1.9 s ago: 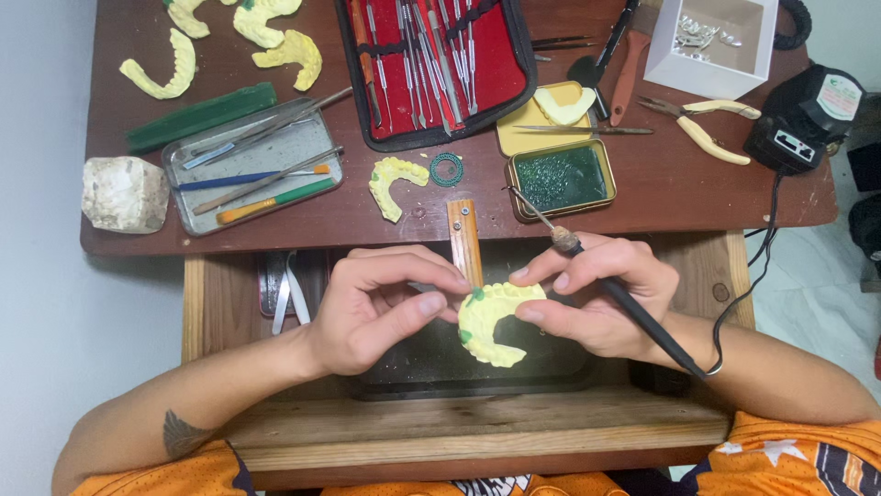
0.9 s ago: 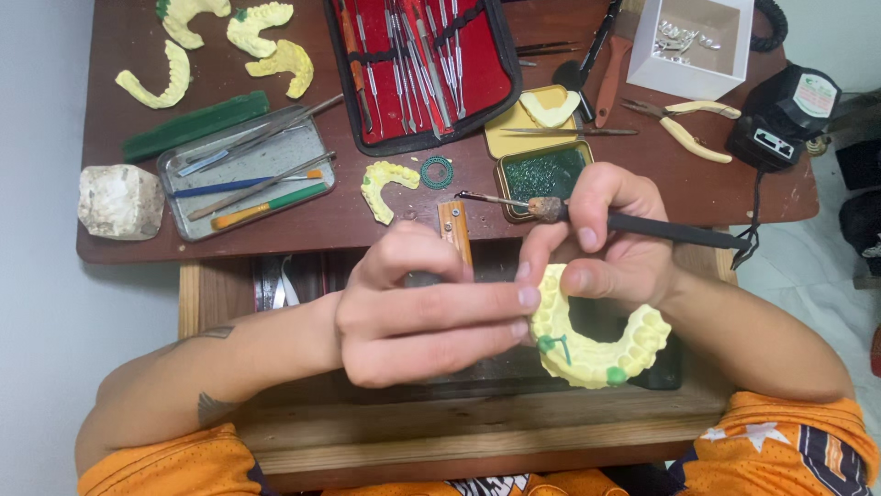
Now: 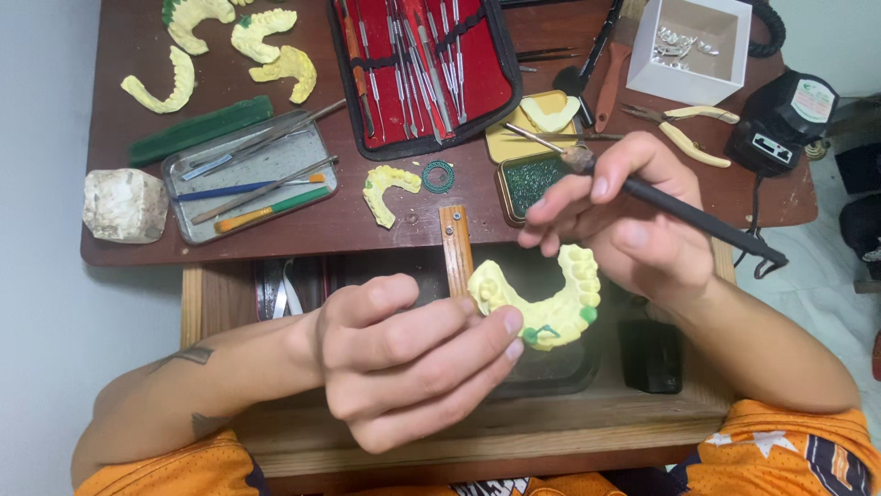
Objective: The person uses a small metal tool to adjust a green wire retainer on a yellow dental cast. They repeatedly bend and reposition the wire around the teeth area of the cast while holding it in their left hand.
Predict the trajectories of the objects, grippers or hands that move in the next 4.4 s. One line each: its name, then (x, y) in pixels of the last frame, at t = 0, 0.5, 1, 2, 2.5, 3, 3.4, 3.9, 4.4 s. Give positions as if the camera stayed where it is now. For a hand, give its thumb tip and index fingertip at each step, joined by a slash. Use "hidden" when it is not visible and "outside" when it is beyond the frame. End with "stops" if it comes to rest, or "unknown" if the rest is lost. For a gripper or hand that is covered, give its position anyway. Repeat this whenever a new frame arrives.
yellow dental cast with green wax wire: (545, 317) (539, 314) (592, 303) (495, 337) (503, 338) (513, 338) stops
black-handled electric wax pen with metal tip: (629, 183) (646, 221) (776, 227) (718, 392) (709, 401) (703, 398) stops
left hand: (494, 366)/(507, 348) (475, 353)/(488, 343) (508, 268)/(525, 260) (483, 337)/(497, 273) (494, 337)/(507, 277) (503, 336)/(507, 277) stops
right hand: (618, 233)/(602, 197) (606, 314)/(630, 236) (815, 344)/(745, 248) (654, 376)/(711, 378) (698, 396)/(664, 343) (688, 392)/(664, 339) (693, 388)/(666, 339) (684, 395)/(662, 345) (685, 391)/(652, 342)

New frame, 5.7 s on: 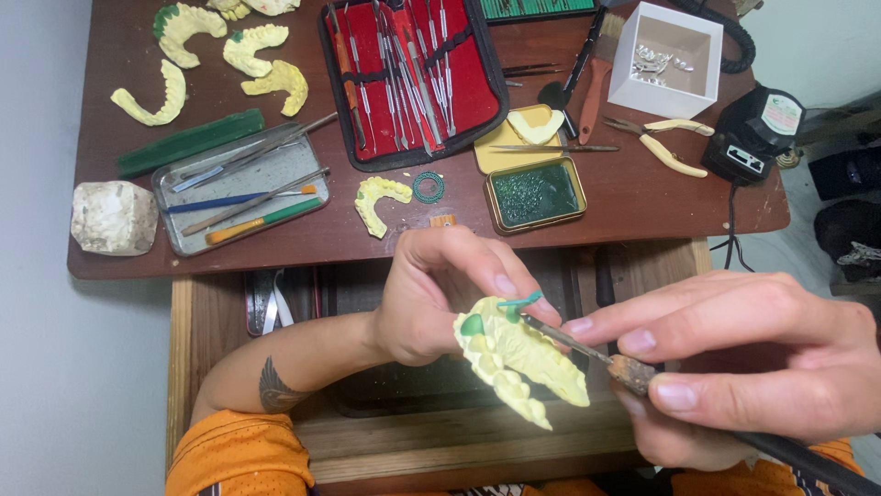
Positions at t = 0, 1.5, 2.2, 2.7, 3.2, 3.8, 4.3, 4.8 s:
yellow dental cast with green wax wire: (515, 353) (516, 354) (515, 354) (515, 353) (512, 353) (536, 401) (560, 362) (555, 339)
black-handled electric wax pen with metal tip: (686, 402) (687, 405) (684, 403) (685, 403) (706, 408) (787, 357) (773, 451) (725, 448)
left hand: (501, 351)/(506, 293) (500, 349)/(506, 295) (498, 347)/(504, 293) (498, 349)/(504, 295) (495, 352)/(505, 297) (502, 346)/(505, 347) (482, 359)/(499, 364) (492, 358)/(498, 355)
right hand: (670, 393)/(638, 361) (667, 394)/(639, 355) (664, 392)/(640, 356) (665, 400)/(641, 364) (693, 401)/(663, 351) (740, 351)/(801, 341) (725, 454)/(772, 424) (659, 435)/(709, 439)

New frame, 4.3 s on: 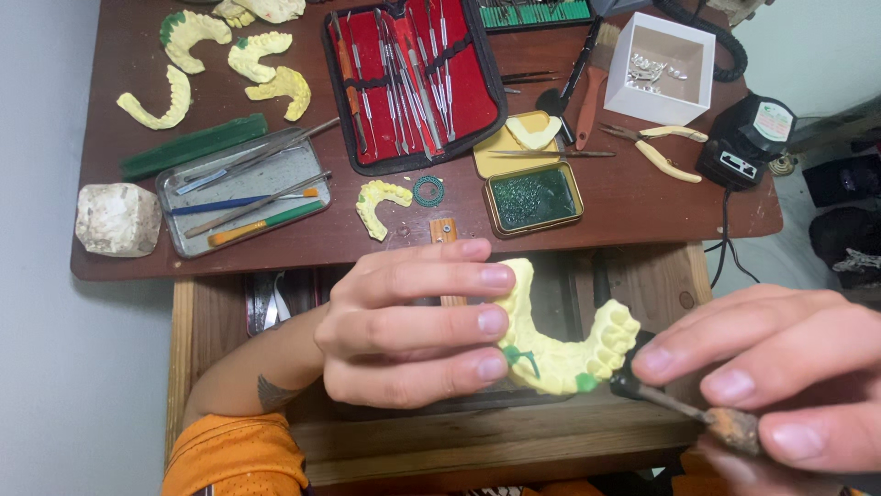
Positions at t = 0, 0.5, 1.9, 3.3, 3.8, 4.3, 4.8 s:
yellow dental cast with green wax wire: (557, 355) (553, 334) (424, 176) (438, 194) (440, 195) (432, 176) (495, 252)
black-handled electric wax pen with metal tip: (764, 444) (718, 441) (517, 214) (520, 216) (522, 217) (666, 278) (690, 368)
left hand: (482, 353)/(498, 358) (491, 353)/(498, 350) (381, 177)/(379, 193) (395, 198)/(395, 213) (397, 200)/(397, 212) (397, 178)/(392, 190) (450, 273)/(457, 279)
right hand: (719, 448)/(762, 416) (654, 431)/(702, 431) (471, 208)/(480, 203) (460, 210)/(481, 199) (461, 205)/(490, 204) (619, 274)/(647, 246) (622, 352)/(671, 350)

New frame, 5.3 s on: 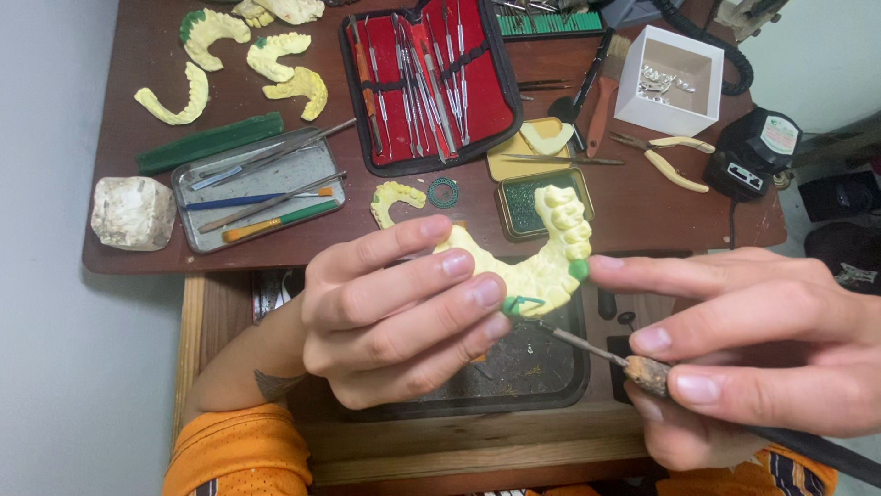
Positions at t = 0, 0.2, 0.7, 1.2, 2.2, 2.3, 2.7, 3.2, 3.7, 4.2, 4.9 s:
right hand: (627, 400)/(679, 394) (639, 400)/(662, 358) (631, 397)/(666, 372) (652, 387)/(651, 338) (629, 399)/(668, 390) (632, 400)/(675, 391) (629, 408)/(674, 394) (631, 409)/(674, 398) (630, 422)/(674, 397) (633, 425)/(673, 401) (627, 413)/(672, 399)

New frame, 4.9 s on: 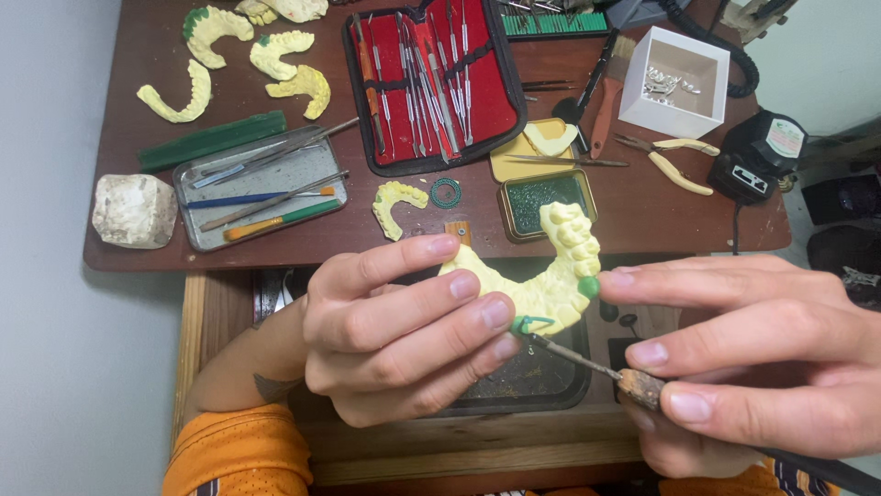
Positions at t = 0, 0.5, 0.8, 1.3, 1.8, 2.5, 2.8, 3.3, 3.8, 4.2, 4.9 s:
yellow dental cast with green wax wire: (546, 295) (549, 297) (549, 299) (541, 308) (456, 373) (457, 364) (468, 363) (486, 356) (499, 370) (503, 366) (503, 364)
black-handled electric wax pen with metal tip: (691, 413) (697, 413) (695, 414) (792, 446) (774, 422) (672, 424) (675, 425) (680, 425) (680, 422) (679, 411) (673, 407)
left hand: (504, 335)/(509, 332) (501, 336)/(509, 336) (504, 338)/(512, 338) (492, 346)/(497, 347) (442, 336)/(441, 313) (452, 358)/(464, 284) (463, 352)/(474, 292) (479, 349)/(484, 292) (488, 371)/(489, 310) (491, 363)/(490, 308) (489, 361)/(486, 306)
right hand: (631, 419)/(678, 407) (636, 419)/(684, 407) (643, 421)/(680, 404) (746, 466)/(811, 451) (716, 427)/(780, 419) (608, 406)/(660, 409) (621, 422)/(661, 411) (637, 450)/(671, 413) (633, 441)/(669, 405) (612, 396)/(667, 399) (598, 399)/(660, 394)

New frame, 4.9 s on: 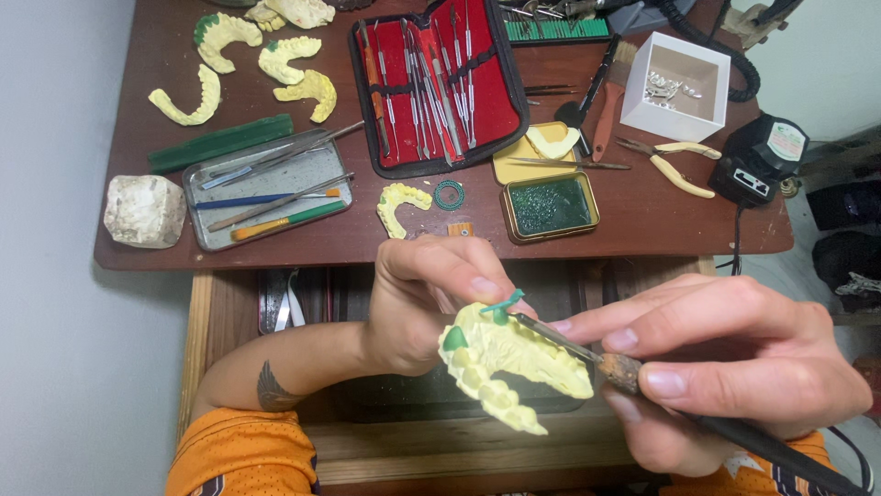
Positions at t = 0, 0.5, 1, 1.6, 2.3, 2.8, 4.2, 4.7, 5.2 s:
right hand: (597, 391)/(656, 384) (603, 396)/(659, 388) (596, 404)/(653, 389) (600, 412)/(647, 389) (599, 409)/(651, 396) (594, 404)/(662, 399) (603, 385)/(662, 391) (601, 387)/(655, 392) (592, 402)/(655, 399)

